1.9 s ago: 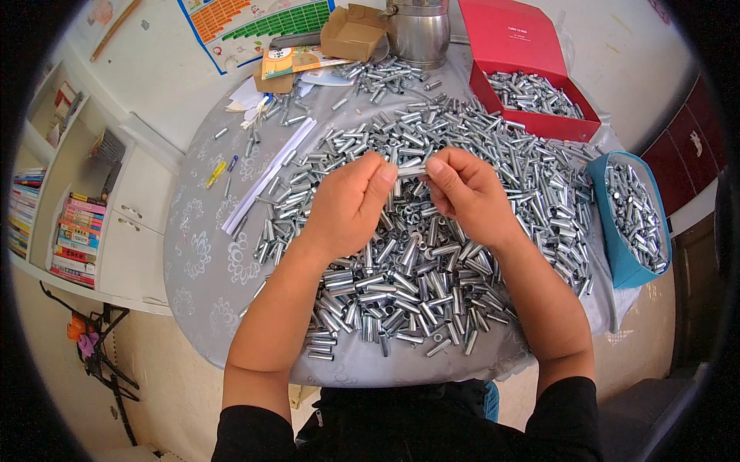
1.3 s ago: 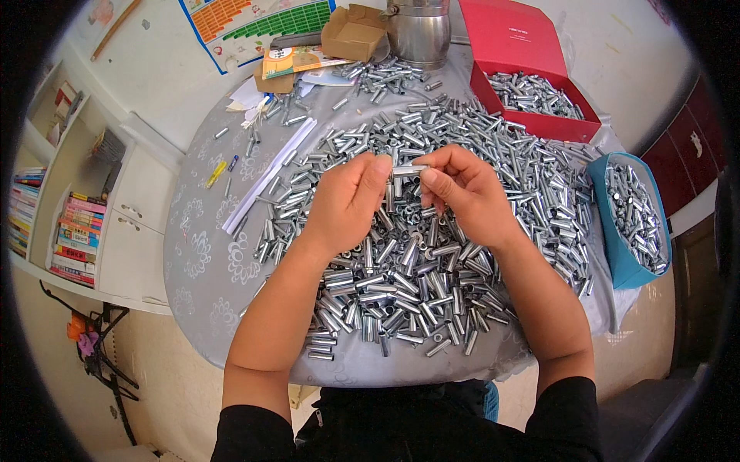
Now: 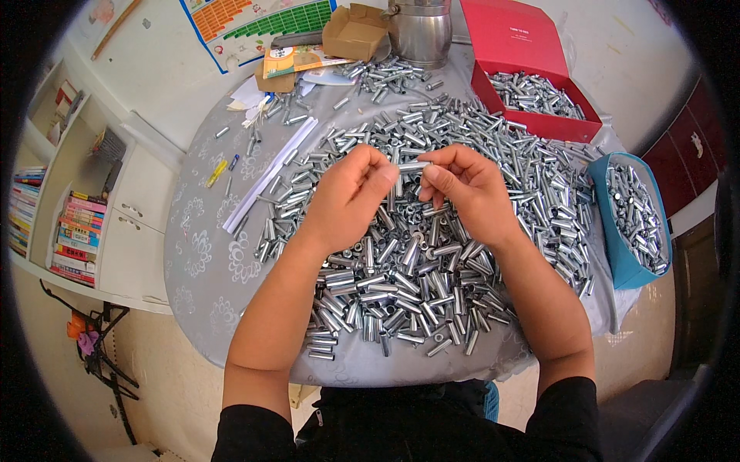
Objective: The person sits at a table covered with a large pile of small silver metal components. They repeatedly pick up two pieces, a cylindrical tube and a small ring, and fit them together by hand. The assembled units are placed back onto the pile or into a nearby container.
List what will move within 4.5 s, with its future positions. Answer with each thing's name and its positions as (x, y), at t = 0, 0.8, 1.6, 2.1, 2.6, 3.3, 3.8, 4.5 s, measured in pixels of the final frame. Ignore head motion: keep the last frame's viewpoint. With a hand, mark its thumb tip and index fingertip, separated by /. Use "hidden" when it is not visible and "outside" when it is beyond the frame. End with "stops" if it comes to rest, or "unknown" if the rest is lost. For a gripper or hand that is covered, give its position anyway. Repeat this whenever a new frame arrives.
left hand: (383, 160)/(380, 184) (384, 160)/(378, 188) (396, 176)/(393, 168) (348, 251)/(357, 243) (360, 258)/(376, 248) (391, 177)/(390, 171) (387, 167)/(391, 174) (387, 169)/(390, 175)
right hand: (429, 170)/(420, 163) (429, 168)/(421, 166) (429, 166)/(422, 168) (450, 149)/(443, 135) (452, 146)/(442, 140) (427, 165)/(429, 193) (425, 166)/(418, 175) (428, 168)/(420, 159)

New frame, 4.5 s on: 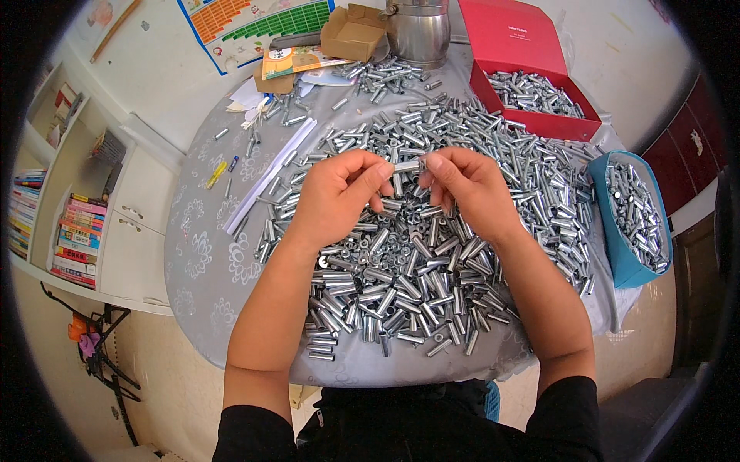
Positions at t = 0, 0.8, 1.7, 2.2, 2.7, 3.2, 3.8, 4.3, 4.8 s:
silver metal sleeve bolt: hidden hidden hidden hidden hidden hidden (393, 178) (399, 167) (400, 163)
left hand: (386, 170)/(389, 175) (383, 167)/(388, 175) (379, 157)/(382, 179) (380, 164)/(383, 176) (347, 200)/(356, 192) (340, 262)/(346, 248) (388, 188)/(393, 171) (379, 173)/(385, 162) (380, 165)/(386, 161)
right hand: (427, 168)/(419, 159) (426, 168)/(420, 161) (425, 175)/(423, 157) (422, 178)/(420, 169) (432, 168)/(425, 160) (425, 172)/(418, 166) (413, 170)/(412, 195) (417, 172)/(415, 172) (419, 166)/(414, 154)

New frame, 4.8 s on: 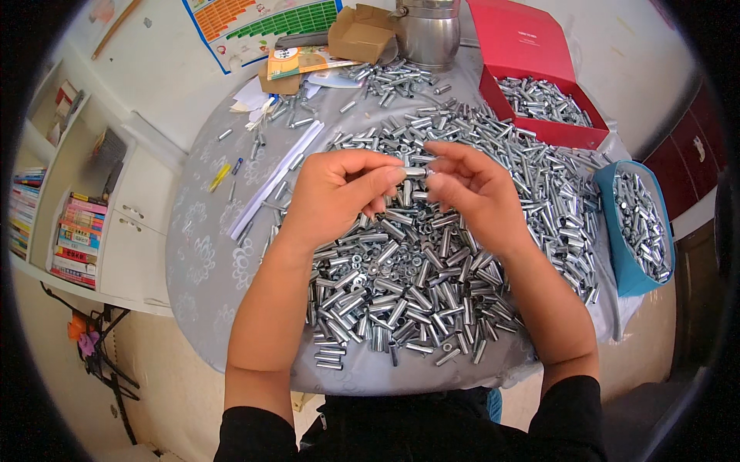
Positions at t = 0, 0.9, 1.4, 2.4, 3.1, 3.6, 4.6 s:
silver metal sleeve bolt: (413, 172) (418, 173) (419, 171) (404, 195) (424, 198) (419, 197) hidden
left hand: (394, 174)/(399, 170) (401, 173)/(407, 168) (399, 167)/(405, 164) (392, 171)/(388, 204) (409, 201)/(411, 195) (401, 204)/(398, 202) (407, 139)/(404, 131)
right hand: (433, 176)/(427, 163) (436, 175)/(429, 168) (440, 170)/(435, 162) (424, 209)/(423, 188) (433, 206)/(434, 193) (444, 196)/(446, 191) (437, 127)/(438, 119)

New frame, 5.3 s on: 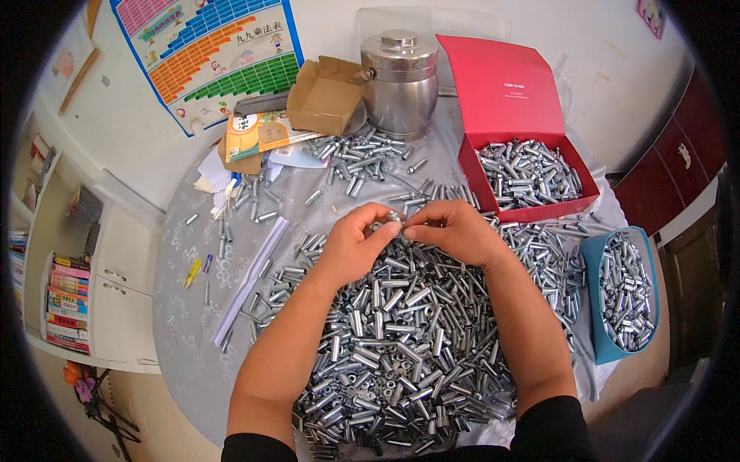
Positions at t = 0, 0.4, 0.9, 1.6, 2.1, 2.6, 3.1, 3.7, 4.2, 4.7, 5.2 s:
silver metal sleeve bolt: (387, 226) (392, 236) (389, 229) (393, 263) (393, 264) (394, 263) (394, 261) (395, 263) (391, 266) hidden hidden
left hand: (394, 227)/(394, 217) (399, 243)/(396, 231) (389, 239)/(389, 223) (379, 273)/(384, 261) (378, 275)/(383, 262) (381, 273)/(385, 261) (377, 270)/(383, 259) (375, 267)/(382, 259) (373, 261)/(374, 267) (377, 281)/(372, 284) (372, 301)/(360, 312)
right hand: (411, 231)/(411, 231) (410, 222)/(412, 229) (414, 213)/(413, 227) (411, 264)/(407, 255) (411, 271)/(406, 259) (409, 263)/(405, 258) (411, 269)/(405, 258) (411, 274)/(407, 259) (411, 284)/(410, 261) (418, 296)/(418, 283) (433, 249)/(433, 247)

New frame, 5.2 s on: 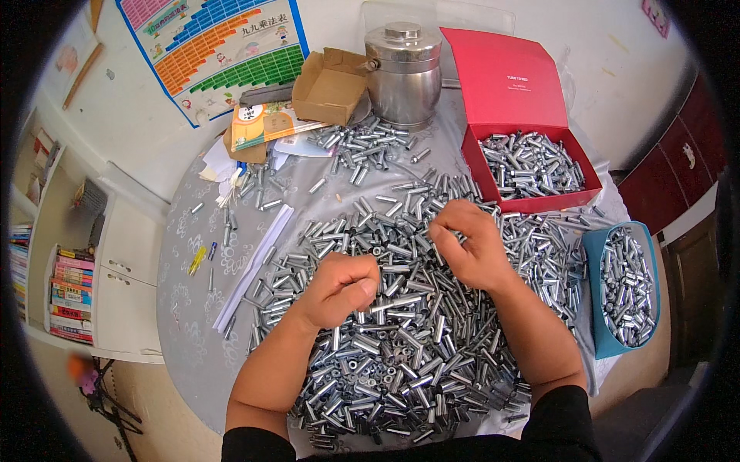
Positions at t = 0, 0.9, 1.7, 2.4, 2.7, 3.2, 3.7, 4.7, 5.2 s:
silver metal sleeve bolt: hidden hidden (392, 256) (397, 248) (396, 246) (395, 243) stops
left hand: (374, 286)/(362, 297) (374, 248)/(374, 240) (375, 256)/(376, 247) (380, 252)/(383, 251) (378, 249)/(380, 250) (376, 247)/(380, 243) stops
right hand: (434, 236)/(434, 234) (427, 228)/(422, 213) (415, 262)/(405, 249) (412, 249)/(410, 237) stops

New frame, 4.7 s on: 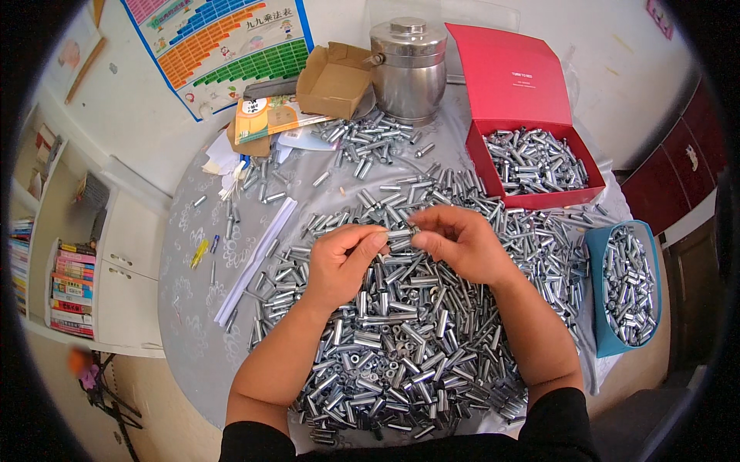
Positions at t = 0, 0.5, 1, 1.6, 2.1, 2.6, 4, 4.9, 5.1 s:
left hand: (381, 237)/(384, 233) (378, 236)/(381, 234) (376, 235)/(379, 242) (374, 234)/(379, 239) (373, 233)/(377, 240) (377, 243)/(380, 233) (356, 236)/(369, 250) (386, 246)/(383, 231) (386, 247)/(381, 235)
right hand: (414, 241)/(414, 227) (414, 242)/(414, 226) (415, 247)/(414, 231) (415, 255)/(411, 229) (411, 259)/(411, 233) (417, 261)/(420, 235) (414, 236)/(421, 233) stops

